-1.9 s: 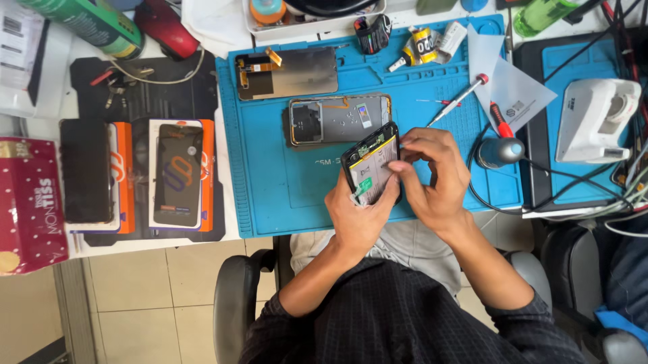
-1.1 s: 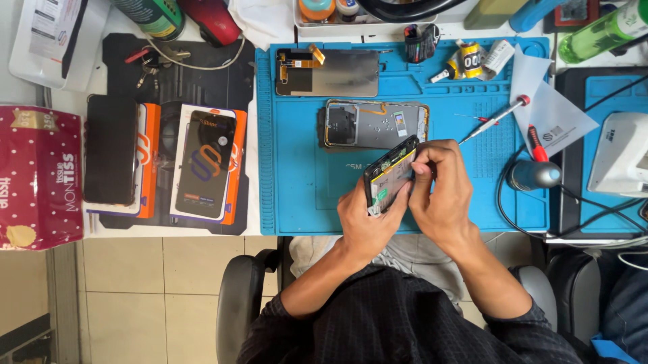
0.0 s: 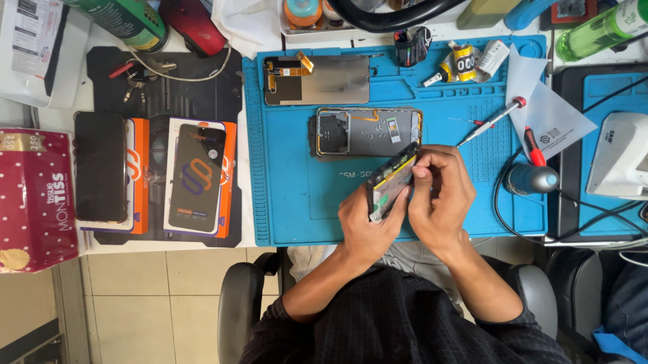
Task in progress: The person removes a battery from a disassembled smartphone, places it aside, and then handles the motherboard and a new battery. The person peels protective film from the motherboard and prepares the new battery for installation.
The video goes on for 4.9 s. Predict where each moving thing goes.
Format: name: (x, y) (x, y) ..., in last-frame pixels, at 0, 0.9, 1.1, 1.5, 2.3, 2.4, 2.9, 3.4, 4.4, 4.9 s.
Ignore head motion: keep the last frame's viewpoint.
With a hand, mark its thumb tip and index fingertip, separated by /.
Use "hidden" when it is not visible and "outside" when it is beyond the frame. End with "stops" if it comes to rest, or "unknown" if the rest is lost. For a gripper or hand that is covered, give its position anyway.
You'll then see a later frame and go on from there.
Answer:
opened smartphone chassis with battery: (391, 182) (391, 182) (391, 181) (395, 180) (385, 176) (384, 176) (384, 177) (386, 179) (386, 195) (399, 159)
left hand: (406, 189)/(390, 178) (406, 189)/(392, 177) (406, 187)/(392, 178) (407, 188)/(392, 178) (402, 184)/(388, 167) (402, 185)/(388, 166) (401, 184)/(388, 169) (401, 183)/(389, 173) (392, 213)/(374, 134) (388, 185)/(355, 125)
right hand: (421, 162)/(422, 163) (415, 163)/(423, 159) (417, 161)/(422, 159) (426, 156)/(428, 158) (419, 160)/(431, 147) (407, 162)/(417, 150) (404, 161)/(411, 155) (415, 150)/(416, 155) (404, 185)/(406, 134) (393, 200)/(412, 155)

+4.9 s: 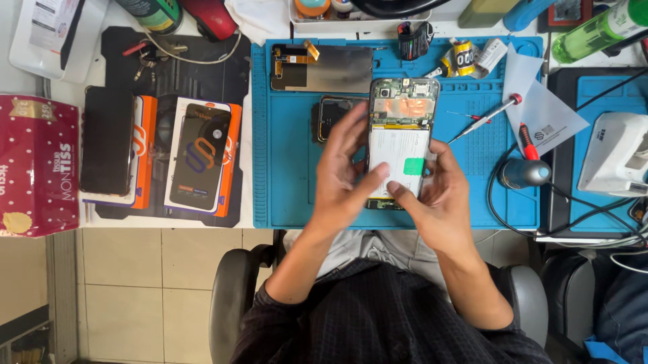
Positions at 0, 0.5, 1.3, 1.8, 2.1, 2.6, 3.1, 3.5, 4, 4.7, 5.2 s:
opened smartphone chassis with battery: (399, 144) (403, 147) (410, 154) (408, 153) (399, 151) (398, 156) (392, 159) (383, 148) (384, 151) (389, 170) (392, 175)
left hand: (388, 167)/(358, 108) (397, 170)/(371, 122) (402, 177)/(378, 130) (402, 176)/(377, 131) (391, 171)/(367, 118) (387, 168)/(389, 109) (349, 131)/(376, 98) (402, 165)/(398, 132) (394, 169)/(392, 116) (378, 188)/(388, 185) (379, 193)/(391, 180)
right hand: (392, 186)/(412, 142) (411, 171)/(421, 138) (420, 175)/(426, 145) (418, 177)/(422, 144) (420, 178)/(450, 138) (418, 184)/(396, 167) (424, 168)/(422, 163) (407, 174)/(404, 160) (396, 172)/(400, 164) (388, 194)/(399, 181) (393, 197)/(401, 187)

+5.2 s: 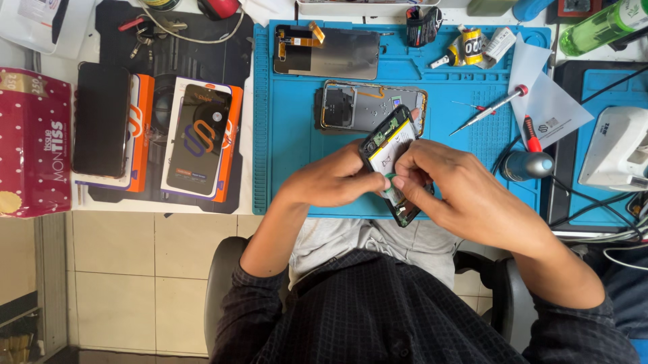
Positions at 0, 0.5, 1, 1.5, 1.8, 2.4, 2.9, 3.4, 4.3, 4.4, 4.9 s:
opened smartphone chassis with battery: (397, 164) (394, 166) (401, 164) (427, 142) (433, 134) (429, 140) (431, 138) (427, 138) (419, 150) (420, 150) (423, 143)
left hand: (383, 182)/(395, 169) (378, 184)/(398, 166) (397, 218)/(407, 129) (415, 178)/(382, 127) (414, 156)/(399, 143) (390, 144)/(386, 143) (429, 168)/(392, 135) (396, 128)/(384, 140) (397, 125)/(383, 134) (395, 126)/(391, 116) (385, 129)/(385, 129)
right hand: (398, 186)/(407, 176) (391, 195)/(404, 171) (397, 184)/(403, 171) (417, 152)/(422, 146) (417, 141)/(422, 137) (421, 143)/(428, 143) (418, 143)/(424, 141) (413, 142)/(418, 141) (406, 150)/(412, 148) stops

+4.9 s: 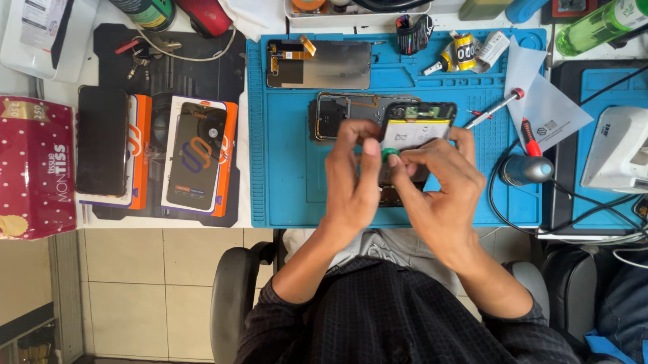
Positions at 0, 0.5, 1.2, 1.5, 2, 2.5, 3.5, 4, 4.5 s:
opened smartphone chassis with battery: (414, 154) (402, 158) (401, 168) (395, 173) (405, 186) (398, 179) (377, 160) (371, 144) (369, 141)
left hand: (374, 142)/(376, 140) (381, 123)/(360, 148) (364, 123)/(410, 133) (347, 129)/(422, 116) (368, 141)/(432, 141) (378, 141)/(419, 139) (371, 133)/(390, 100) (365, 123)/(377, 91) (360, 117)/(372, 86)
right hand: (396, 160)/(402, 159) (388, 163)/(393, 161) (385, 175)/(389, 169) (380, 178)/(387, 176) (391, 188)/(400, 187) (398, 185)/(402, 182) (376, 196)/(384, 182) (372, 171)/(380, 162) (377, 175)/(368, 161)

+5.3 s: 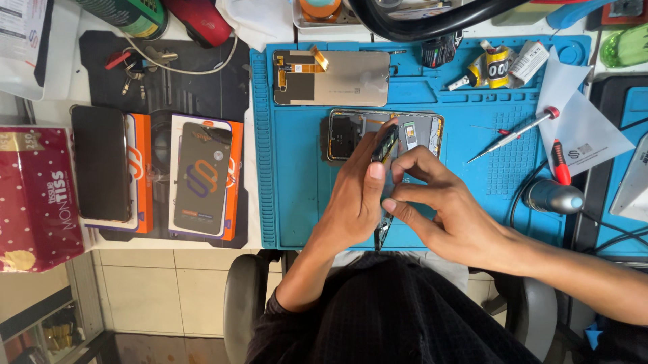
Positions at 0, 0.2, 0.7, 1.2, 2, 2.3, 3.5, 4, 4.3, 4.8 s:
left hand: (374, 161)/(394, 122) (372, 159)/(392, 122) (373, 160)/(393, 123) (374, 161)/(394, 122) (350, 159)/(389, 136) (350, 161)/(389, 139) (358, 172)/(351, 181) (376, 166)/(350, 169) (364, 165)/(344, 174) (352, 159)/(349, 156)
right hand: (389, 211)/(387, 206) (388, 208)/(388, 206) (390, 209)/(392, 208) (392, 209)/(393, 209) (377, 213)/(381, 193) (375, 210)/(376, 194) (374, 199)/(377, 187) (376, 191)/(372, 172) (377, 193)/(379, 182) (371, 193)/(374, 182)

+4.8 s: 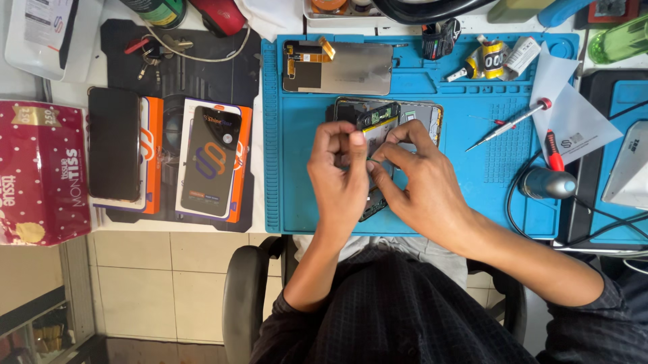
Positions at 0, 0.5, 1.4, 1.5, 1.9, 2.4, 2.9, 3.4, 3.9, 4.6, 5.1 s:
opened smartphone chassis with battery: (379, 161) (383, 161) (386, 160) (385, 161) (385, 164) (391, 171) (393, 175) (390, 170) stops
left hand: (359, 132)/(355, 132) (367, 129)/(381, 117) (381, 130)/(382, 144) (382, 133)/(377, 143) (372, 132)/(392, 136) (376, 148)/(400, 106) (383, 151)/(402, 107) (384, 143)/(404, 110) (380, 141)/(400, 109) stops
right hand: (376, 169)/(378, 158) (378, 173)/(384, 163) (383, 168)/(386, 161) (382, 170)/(385, 164) (381, 173)/(392, 175) (379, 200)/(398, 185) (388, 193)/(386, 191) (390, 185)/(385, 182) (389, 185)/(386, 182) (392, 185)/(388, 182) (391, 187)/(392, 186)

